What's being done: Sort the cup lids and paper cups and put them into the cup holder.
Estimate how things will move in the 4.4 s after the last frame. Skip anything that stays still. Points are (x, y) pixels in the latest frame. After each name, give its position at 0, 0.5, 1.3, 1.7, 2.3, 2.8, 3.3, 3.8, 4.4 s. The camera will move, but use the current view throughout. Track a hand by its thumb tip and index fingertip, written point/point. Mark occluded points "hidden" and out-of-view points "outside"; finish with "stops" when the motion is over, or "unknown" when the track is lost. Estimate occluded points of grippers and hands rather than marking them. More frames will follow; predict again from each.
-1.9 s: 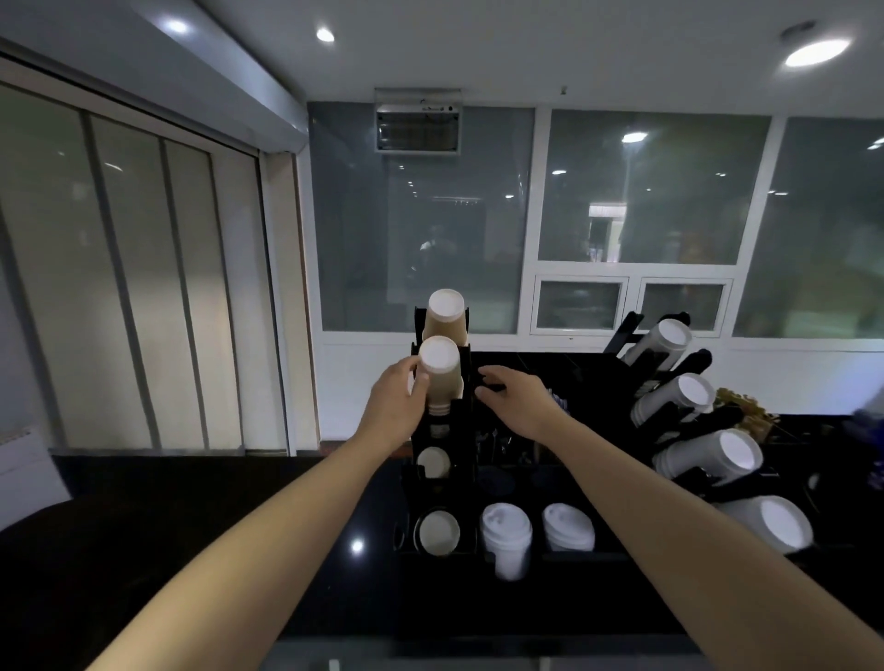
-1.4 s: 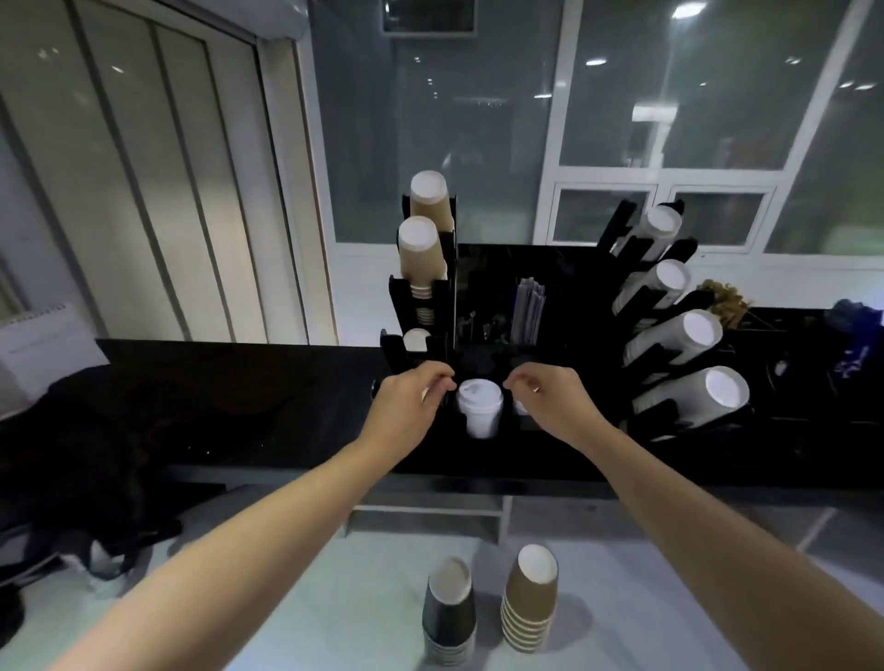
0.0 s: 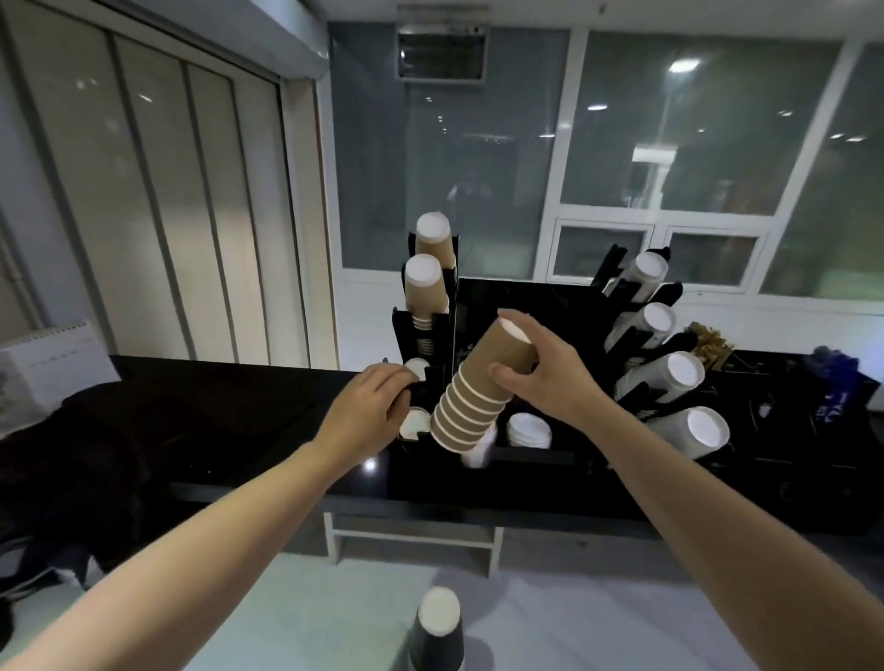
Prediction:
stack of brown paper cups: (482, 386) (425, 309) (414, 352) stops
stack of black paper cups: (438, 635) (438, 635) (438, 635) (438, 635) (429, 647) (405, 501) (407, 388) (403, 402) (398, 422)
left hand: (406, 392)/(412, 377) (379, 381)/(389, 355) (378, 390)/(388, 360) (374, 441)/(388, 409) (383, 579)/(402, 552) (364, 475)/(375, 452) (360, 415)/(371, 388) (369, 447)/(378, 403) (367, 453)/(379, 407)
right hand: (494, 367)/(499, 312) (430, 306)/(440, 256) (407, 364)/(403, 329) (424, 408)/(428, 378) (422, 649)/(414, 587) (407, 501)/(415, 438) (410, 391)/(422, 335) (395, 407)/(393, 360) (408, 426)/(403, 399)

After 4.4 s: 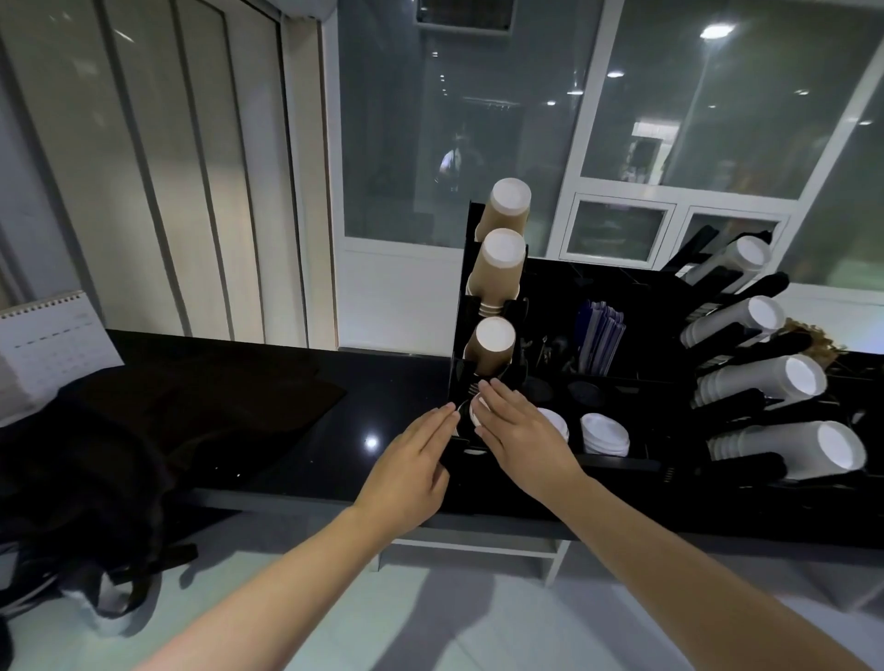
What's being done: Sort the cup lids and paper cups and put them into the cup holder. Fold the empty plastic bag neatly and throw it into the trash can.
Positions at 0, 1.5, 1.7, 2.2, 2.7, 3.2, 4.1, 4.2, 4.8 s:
stack of black paper cups: (472, 427) (510, 432) (510, 432) hidden hidden hidden hidden hidden hidden
left hand: (440, 466)/(455, 411) (809, 663)/(825, 645) outside outside outside outside outside outside outside
right hand: (485, 433)/(479, 402) outside/(880, 648) outside outside unknown

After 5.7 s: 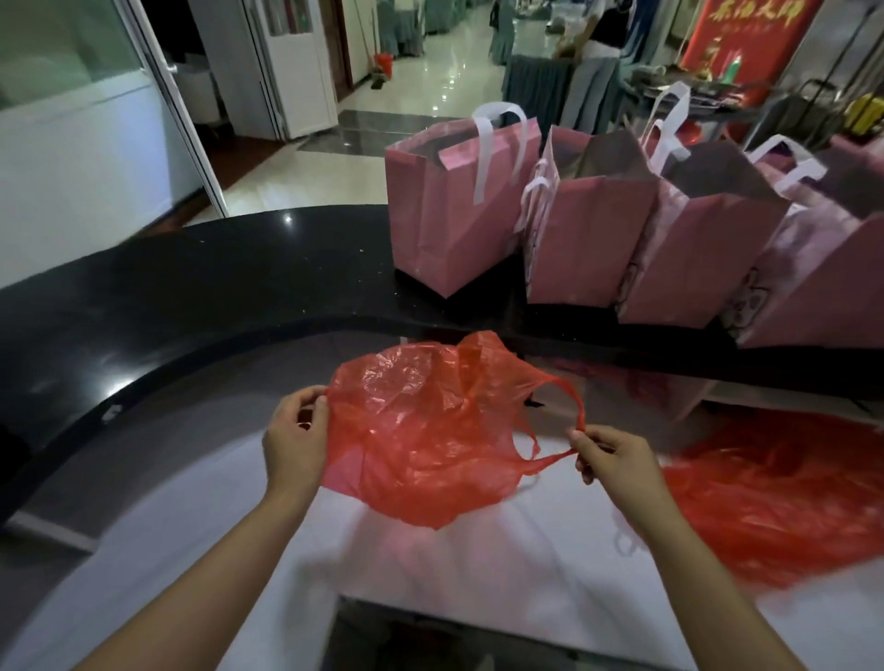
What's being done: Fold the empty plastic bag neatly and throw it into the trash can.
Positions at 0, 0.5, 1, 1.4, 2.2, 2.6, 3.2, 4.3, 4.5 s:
red plastic bag: (428, 432) (433, 451) (426, 465) (426, 461) (376, 484) (361, 488) (353, 482) (365, 511) (368, 507)
left hand: (319, 398)/(327, 389) (410, 470)/(415, 454) (372, 517)/(378, 503) (394, 484)/(393, 463) (240, 531)/(260, 523) (248, 542)/(248, 548) (204, 582)/(201, 582) (199, 609)/(198, 609) (204, 541)/(209, 537)
right hand: (571, 435)/(569, 449) (557, 460)/(552, 461) (549, 502)/(543, 500) (552, 505)/(546, 503) (545, 498)/(538, 499) (532, 504)/(520, 501) (554, 510)/(546, 515) (571, 553)/(559, 517) (550, 503)/(545, 492)

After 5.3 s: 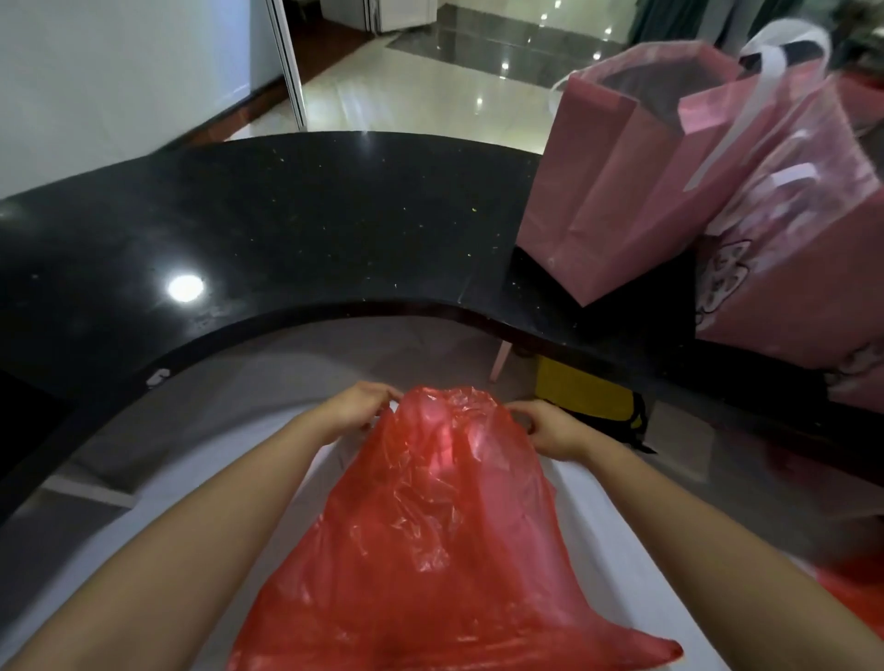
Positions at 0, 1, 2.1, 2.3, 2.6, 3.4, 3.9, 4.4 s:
red plastic bag: (435, 546) (450, 577) (470, 601) (460, 599) (459, 596) (471, 580) (463, 587) (471, 552)
left hand: (382, 401)/(409, 406) (340, 444)/(346, 440) (368, 473)/(360, 477) (351, 453)/(348, 449) (341, 449)/(346, 454) (384, 413)/(383, 406) (381, 440)/(389, 443) (308, 532)/(315, 529)
right hand: (505, 441)/(494, 415) (637, 501)/(624, 485) (675, 528)/(658, 522) (682, 529)/(670, 523) (683, 529)/(671, 524) (526, 444)/(527, 438) (420, 413)/(420, 413) (436, 371)/(435, 373)

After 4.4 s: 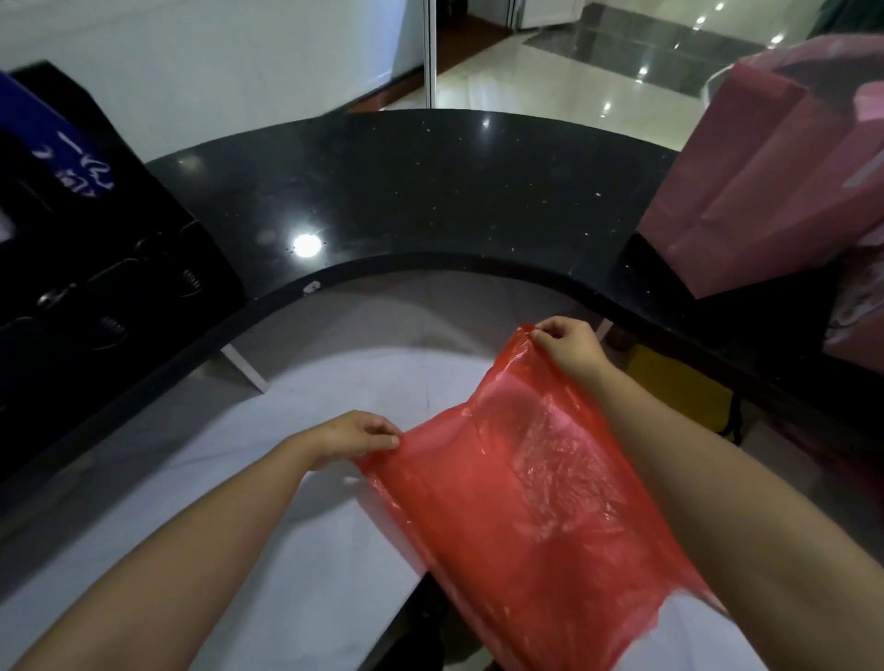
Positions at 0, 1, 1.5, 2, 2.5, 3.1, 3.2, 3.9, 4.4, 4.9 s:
red plastic bag: (532, 505) (443, 501) (423, 499) (435, 505) (426, 503) (430, 493) (429, 493) (434, 502) (434, 509) (407, 487)
left hand: (398, 441)/(403, 442) (352, 377)/(340, 355) (394, 421)/(381, 392) (389, 415)/(374, 384) (398, 482)/(386, 447) (389, 479)/(378, 443) (404, 511)/(393, 470) (355, 565)/(348, 520) (367, 609)/(365, 556) (316, 519)/(286, 493)
right hand: (533, 334)/(532, 336) (488, 363)/(502, 344) (410, 417)/(413, 388) (464, 395)/(469, 367) (431, 477)/(432, 440) (464, 463)/(467, 427) (443, 505)/(444, 466) (522, 537)/(521, 492) (525, 586)/(519, 535) (466, 571)/(474, 529)

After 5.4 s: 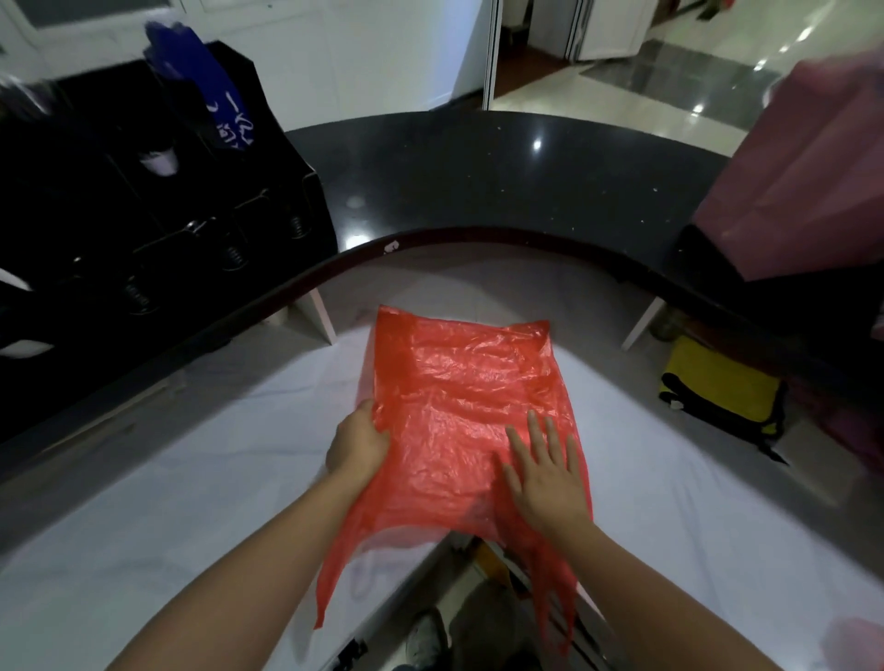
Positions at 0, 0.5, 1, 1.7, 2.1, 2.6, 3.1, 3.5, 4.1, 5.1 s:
red plastic bag: (463, 426) (477, 426) (533, 448) (529, 441) (534, 436) (536, 461) (556, 488) (558, 490) (552, 491) (542, 488)
left hand: (391, 421)/(382, 405) (440, 422)/(446, 387) (558, 445)/(553, 408) (555, 503)/(558, 472) (482, 470)/(501, 461) (485, 509)/(501, 483) (475, 521)/(498, 503) (499, 532)/(513, 507) (555, 471)/(551, 433) (554, 480)/(558, 449)
right hand: (507, 457)/(515, 420) (469, 429)/(477, 398) (582, 462)/(574, 443) (616, 442)/(605, 431) (556, 473)/(534, 434) (601, 532)/(594, 507) (591, 545)/(596, 540) (559, 472)/(572, 435) (580, 481)/(599, 450) (608, 484)/(620, 454)

